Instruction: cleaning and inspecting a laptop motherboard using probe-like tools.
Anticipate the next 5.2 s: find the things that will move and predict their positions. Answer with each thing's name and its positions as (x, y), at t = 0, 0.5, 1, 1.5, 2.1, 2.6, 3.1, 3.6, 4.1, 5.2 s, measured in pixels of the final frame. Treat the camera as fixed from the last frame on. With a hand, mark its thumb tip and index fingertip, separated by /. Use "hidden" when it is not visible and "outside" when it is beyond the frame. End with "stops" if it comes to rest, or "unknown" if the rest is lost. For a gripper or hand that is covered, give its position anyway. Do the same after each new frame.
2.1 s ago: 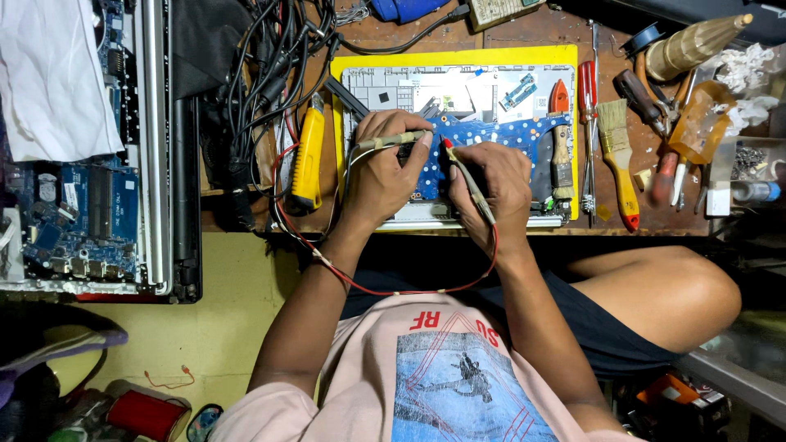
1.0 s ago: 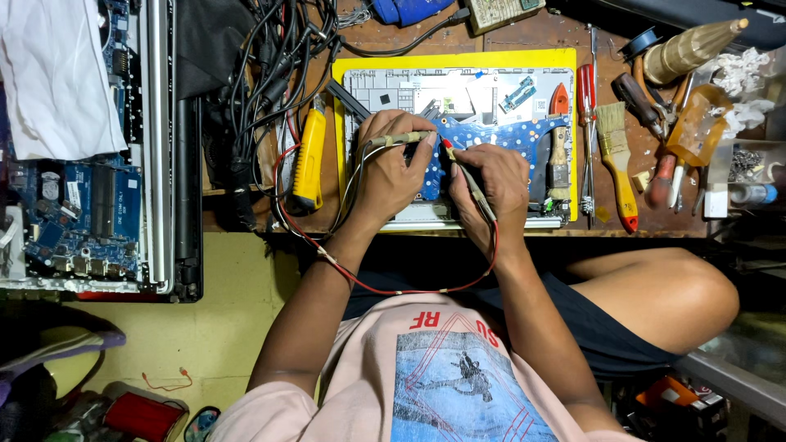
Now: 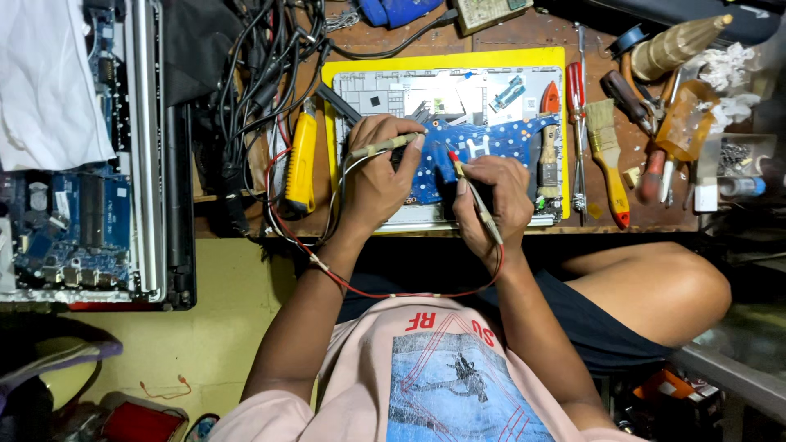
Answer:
red-tipped multimeter probe: (476, 199) (460, 186) (506, 192) (530, 194) (533, 225) (513, 251) (507, 248) (505, 246) (507, 247) (513, 253)
black-lead multimeter probe: (384, 145) (385, 146) (383, 149) (370, 155) (385, 170) (430, 202) (431, 204) (432, 203) (432, 204) (438, 211)
blue laptop motherboard: (464, 155) (464, 155) (466, 157) (468, 161) (452, 166) stops
left hand: (418, 137)/(419, 133) (420, 138)/(418, 133) (419, 139)/(419, 133) (404, 137)/(405, 127) (414, 153)/(421, 141) (462, 205)/(465, 198) (461, 205)/(461, 203) (463, 203)/(463, 205) (463, 204)/(461, 204) (470, 214)/(471, 211)
right hand: (460, 179)/(464, 171) (445, 172)/(446, 159) (498, 173)/(508, 147) (529, 167)/(530, 146) (510, 198)/(517, 186) (485, 225)/(490, 217) (479, 223)/(485, 214) (479, 223)/(484, 215) (480, 222)/(484, 215) (488, 224)/(494, 220)

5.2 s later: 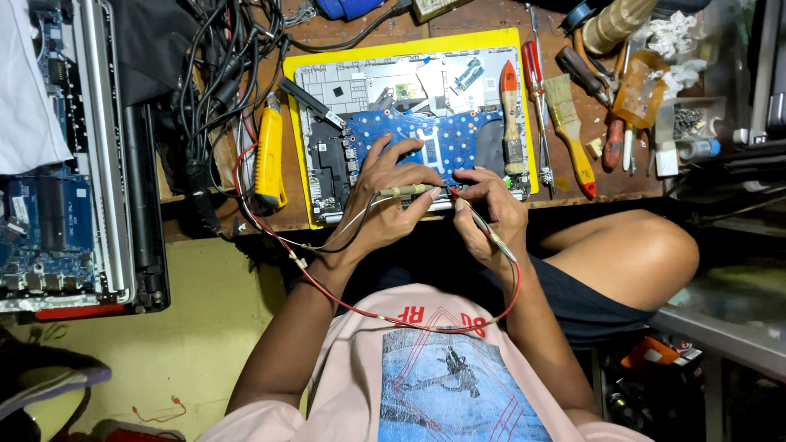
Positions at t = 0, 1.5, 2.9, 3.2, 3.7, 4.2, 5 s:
left hand: (438, 191)/(439, 187) (437, 196)/(441, 190) (435, 195)/(436, 190) (434, 194)/(436, 190) (433, 192)/(436, 190) (438, 193)/(438, 185) (429, 176)/(429, 167)

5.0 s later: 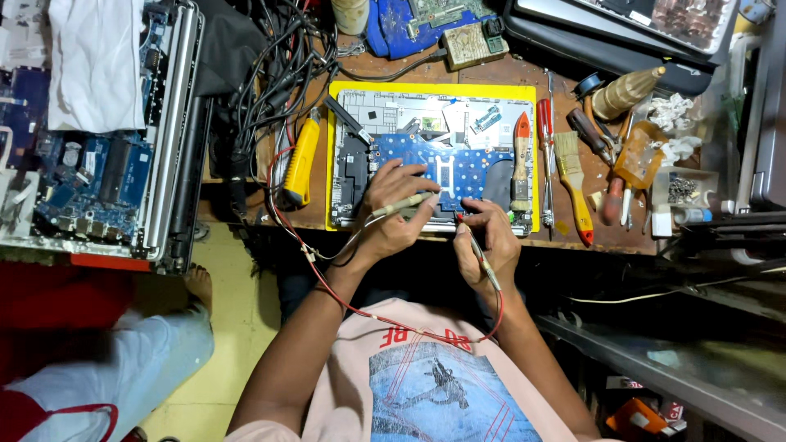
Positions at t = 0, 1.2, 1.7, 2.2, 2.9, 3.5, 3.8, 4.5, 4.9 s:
red-tipped multimeter probe: (479, 253) (478, 221) (462, 222) (459, 221) (529, 214) (542, 210) (523, 205) (492, 197) (489, 197)
black-lead multimeter probe: (404, 204) (403, 197) (400, 204) (391, 199) (369, 189) (362, 192) (364, 192) (429, 188) (430, 191)
small wooden brush with orange-tipped handle: (521, 162) (521, 162) (521, 162) (521, 162) (522, 162) (537, 157) stops
left hand: (437, 199)/(439, 191) (434, 181)/(435, 174) (429, 188)/(428, 177) (420, 185)/(421, 176) (393, 173)/(394, 164) (388, 172)/(388, 164) (389, 173)/(389, 165) (447, 177)/(446, 160) (449, 179)/(448, 171)
right hand: (461, 225)/(466, 222) (463, 199)/(462, 183) (450, 189)/(455, 180) (451, 188)/(452, 182) (505, 193)/(533, 177) (532, 181)/(549, 172) (514, 184)/(511, 157) (473, 180)/(476, 173) (469, 179)/(471, 171)

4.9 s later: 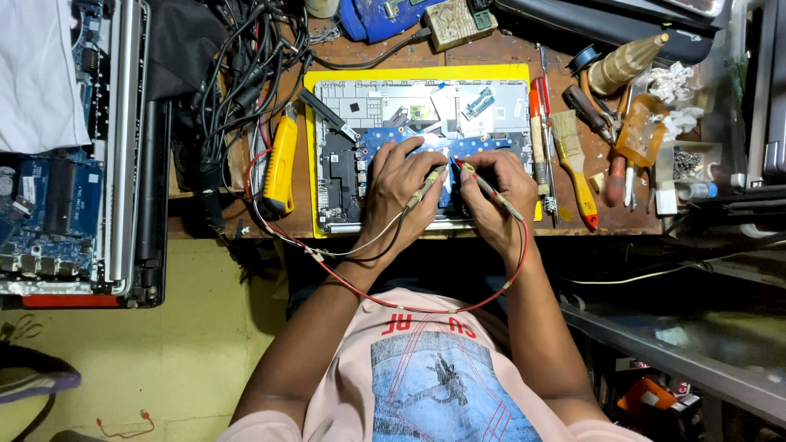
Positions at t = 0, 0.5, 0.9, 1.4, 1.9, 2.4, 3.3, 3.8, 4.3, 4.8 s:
red-tipped multimeter probe: (489, 189) (489, 190) (489, 190) (489, 189) (488, 189) (491, 188) (490, 189) (496, 190) stops
black-lead multimeter probe: (425, 187) (426, 189) (426, 190) (425, 189) (427, 188) (426, 189) (428, 190) (411, 190) (337, 192) (346, 198)
left hand: (444, 173)/(444, 164) (444, 173)/(446, 166) (442, 175)/(446, 165) (445, 173)/(443, 166) (443, 173)/(444, 166) (443, 172)/(445, 165) (446, 173)/(448, 167) (431, 168)/(432, 153) (361, 166)/(355, 158) (371, 170)/(365, 166)
right hand: (467, 170)/(468, 162) (466, 170)/(467, 162) (466, 171)/(467, 162) (466, 170)/(467, 163) (465, 171)/(466, 163) (468, 169)/(469, 162) (467, 171)/(469, 164) (478, 169)/(480, 160) (496, 165)/(505, 151) (486, 166)/(495, 153)

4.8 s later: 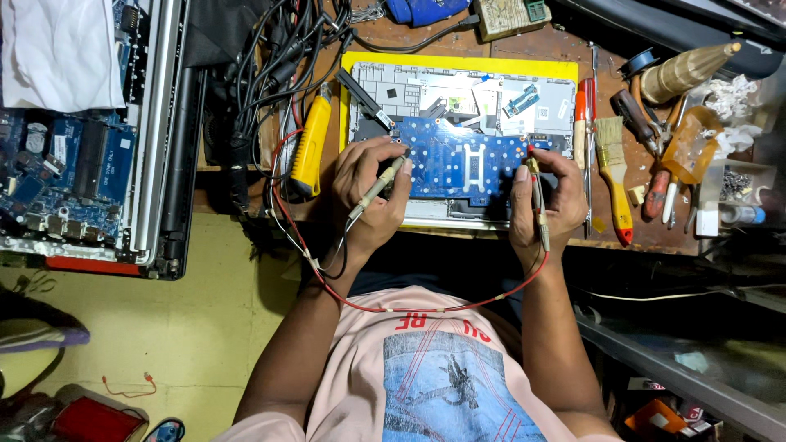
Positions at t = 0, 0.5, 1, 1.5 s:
black-lead multimeter probe: (378, 187) (392, 191) (441, 188) (457, 183)
left hand: (407, 160)/(402, 155) (417, 166)/(417, 161) (466, 171)/(468, 161) (481, 171)/(481, 161)
right hand: (528, 167)/(539, 154) (521, 161)/(527, 146) (506, 165)/(507, 157) (505, 165)/(504, 159)

